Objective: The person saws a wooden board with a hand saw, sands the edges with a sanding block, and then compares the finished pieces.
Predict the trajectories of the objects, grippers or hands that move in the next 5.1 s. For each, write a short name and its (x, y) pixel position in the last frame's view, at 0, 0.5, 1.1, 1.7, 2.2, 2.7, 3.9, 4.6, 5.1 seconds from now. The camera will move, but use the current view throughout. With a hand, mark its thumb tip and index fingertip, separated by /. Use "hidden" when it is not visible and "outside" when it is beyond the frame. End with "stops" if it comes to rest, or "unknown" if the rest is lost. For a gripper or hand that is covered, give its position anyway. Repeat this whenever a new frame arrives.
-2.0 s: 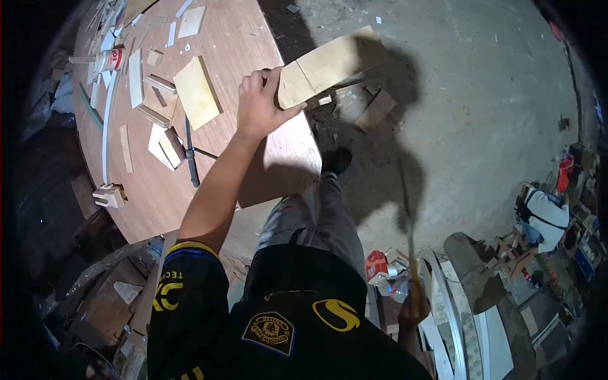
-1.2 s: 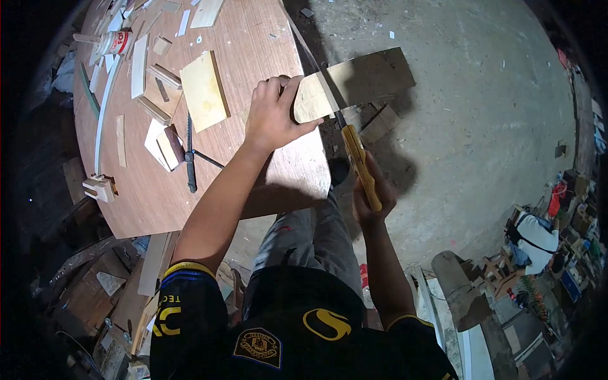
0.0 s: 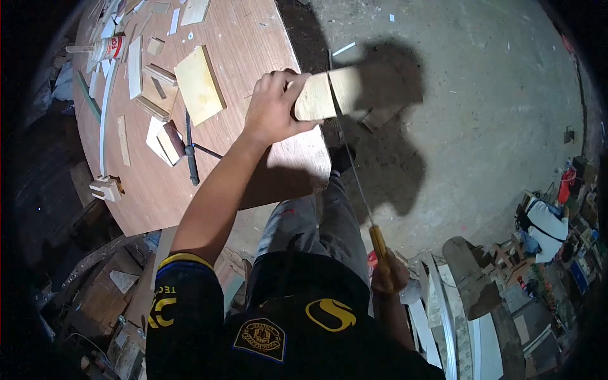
hand saw with yellow handle: (359, 185) (383, 167) (332, 92) (334, 91) (337, 100) (347, 122) (332, 127) (325, 124) (288, 56)
long wooden board with saw cut: (340, 92) (334, 64) (330, 66) (330, 66) (334, 73) (337, 70) (323, 80) (322, 76) (321, 75)
left hand: (315, 115)/(302, 71) (317, 103)/(291, 62) (315, 103)/(290, 61) (316, 103)/(290, 61) (315, 107)/(295, 64) (318, 105)/(295, 61) (297, 99)/(287, 68) (302, 82)/(289, 59) (301, 67)/(290, 59)
right hand: (381, 259)/(391, 248) (394, 253)/(413, 245) (366, 165)/(370, 141) (373, 169)/(375, 141) (370, 176)/(374, 150) (371, 189)/(378, 166) (364, 225)/(373, 190) (339, 209)/(355, 161) (307, 117)/(331, 64)

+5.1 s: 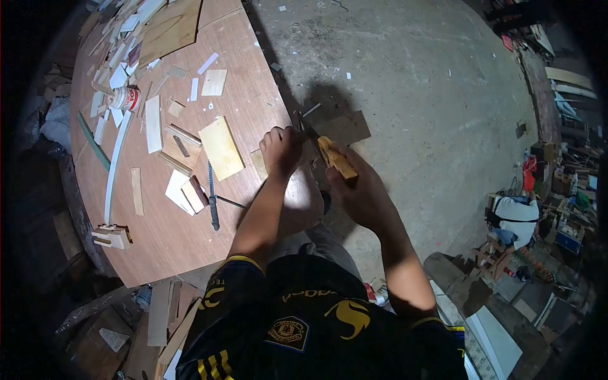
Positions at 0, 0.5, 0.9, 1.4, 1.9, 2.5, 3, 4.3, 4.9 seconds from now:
hand saw with yellow handle: (319, 142) (303, 121) (299, 121) (300, 121) (303, 122) (304, 121) (310, 134) (316, 147) (318, 155)
right hand: (332, 170)/(336, 145) (308, 127)/(310, 120) (311, 124)/(312, 120) (307, 132)/(311, 125) (310, 121)/(312, 121) (313, 136)/(313, 125) (321, 172)/(321, 153) (329, 199)/(330, 184) (327, 202)/(336, 186)

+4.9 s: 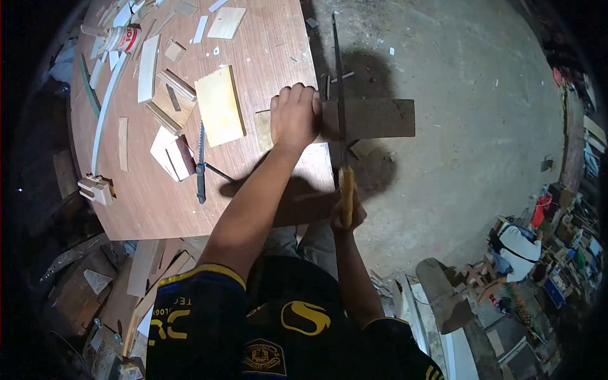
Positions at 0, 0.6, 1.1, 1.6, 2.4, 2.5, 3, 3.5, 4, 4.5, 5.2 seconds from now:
hand saw with yellow handle: (343, 138) (399, 227) (395, 242) (391, 229) (391, 212) (389, 211) (390, 214) (370, 149) (342, 127) (371, 195) (381, 228)
left hand: (314, 100)/(312, 95) (320, 103)/(317, 95) (324, 110)/(315, 98) (325, 111)/(316, 102) (326, 110)/(314, 96) (326, 110)/(314, 96) (328, 111)/(315, 99) (328, 111)/(316, 97) (331, 112)/(318, 98) (327, 109)/(316, 101) (318, 112)/(314, 101)
right hand: (340, 200)/(356, 183) (425, 296)/(438, 271) (420, 315)/(435, 290) (425, 313)/(443, 282) (434, 315)/(453, 280) (434, 315)/(454, 279) (434, 314)/(455, 276) (482, 203)/(470, 146) (457, 164)/(442, 131) (426, 296)/(455, 239) (404, 314)/(423, 287)

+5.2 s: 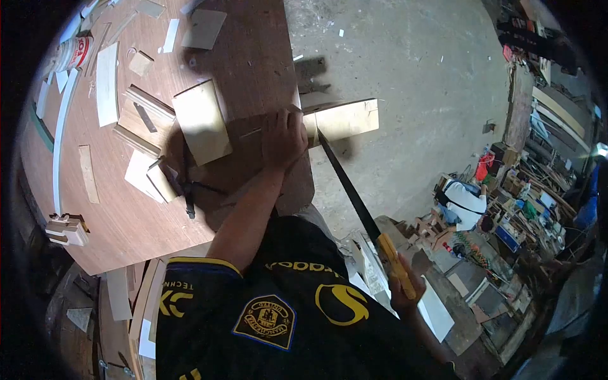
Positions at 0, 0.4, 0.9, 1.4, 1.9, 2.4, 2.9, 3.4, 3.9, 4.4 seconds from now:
hand saw with yellow handle: (364, 217) (364, 217) (370, 213) (364, 218) (363, 216) (361, 219) (363, 225) (343, 215) (324, 192) (311, 186)
long wooden board with saw cut: (311, 127) (311, 127) (313, 125) (311, 127) (313, 124) (314, 126) (315, 127) (314, 126) (319, 117) (318, 113)
left hand: (299, 123)/(296, 113) (300, 127)/(296, 115) (299, 126)/(297, 113) (299, 125)/(296, 115) (299, 123)/(296, 114) (300, 121)/(297, 111) (297, 122)/(298, 109) (295, 118)/(297, 107) (295, 112)/(294, 108) (295, 112)/(291, 106)
right hand: (393, 274)/(400, 254) (404, 269)/(411, 247) (402, 270)/(412, 247) (391, 269)/(394, 253) (391, 266)/(392, 253) (385, 274)/(393, 257) (381, 278)/(390, 260) (355, 265)/(363, 252) (338, 233)/(340, 221) (318, 222)/(324, 211)

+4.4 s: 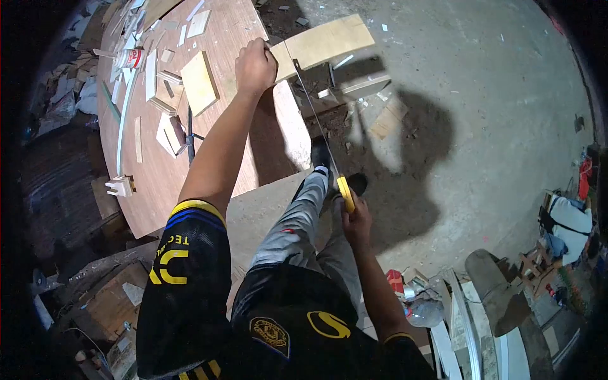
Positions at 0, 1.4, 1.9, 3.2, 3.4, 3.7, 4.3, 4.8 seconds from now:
hand saw with yellow handle: (329, 152) (336, 143) (408, 169) (258, 65) (246, 53) (175, 5) (184, 7) (205, 13)
long wooden board with saw cut: (300, 52) (295, 60) (292, 59) (284, 61) (280, 59) (284, 61) (274, 60) (281, 60)
right hand: (346, 207)/(352, 190) (345, 191)/(347, 188) (387, 250)/(389, 242) (252, 154)/(303, 150) (231, 81)/(296, 88) outside outside outside

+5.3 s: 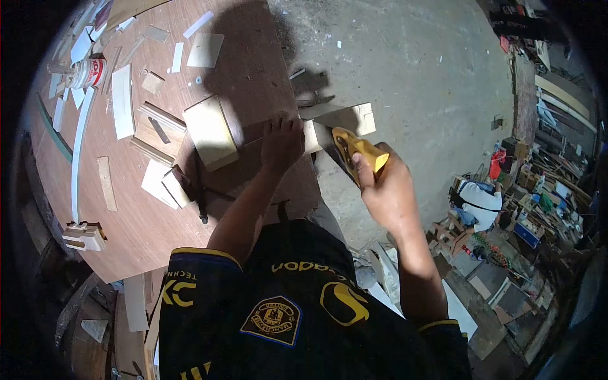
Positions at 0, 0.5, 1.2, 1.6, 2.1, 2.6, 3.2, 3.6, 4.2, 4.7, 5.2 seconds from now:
hand saw with yellow handle: (339, 145) (327, 135) (318, 125) (317, 123) (320, 130) (319, 136) (396, 171) (382, 230) (382, 231) (378, 236) (377, 225)
left hand: (300, 131)/(296, 120) (300, 131)/(296, 122) (303, 135)/(298, 125) (306, 141)/(299, 121) (301, 136)/(297, 122) (296, 133)/(294, 119) (303, 127)/(299, 121) (298, 135)/(295, 127) (299, 135)/(292, 127) (311, 146)/(297, 129) (303, 140)/(296, 126)
right hand: (358, 160)/(367, 165) (341, 143)/(351, 146) (327, 129)/(340, 136) (328, 140)/(337, 144) (335, 162)/(340, 166) (328, 188)/(333, 190) (396, 233)/(396, 227) (405, 266)/(406, 271) (412, 267)/(413, 273) (407, 275)/(414, 272) (420, 265)/(420, 267)

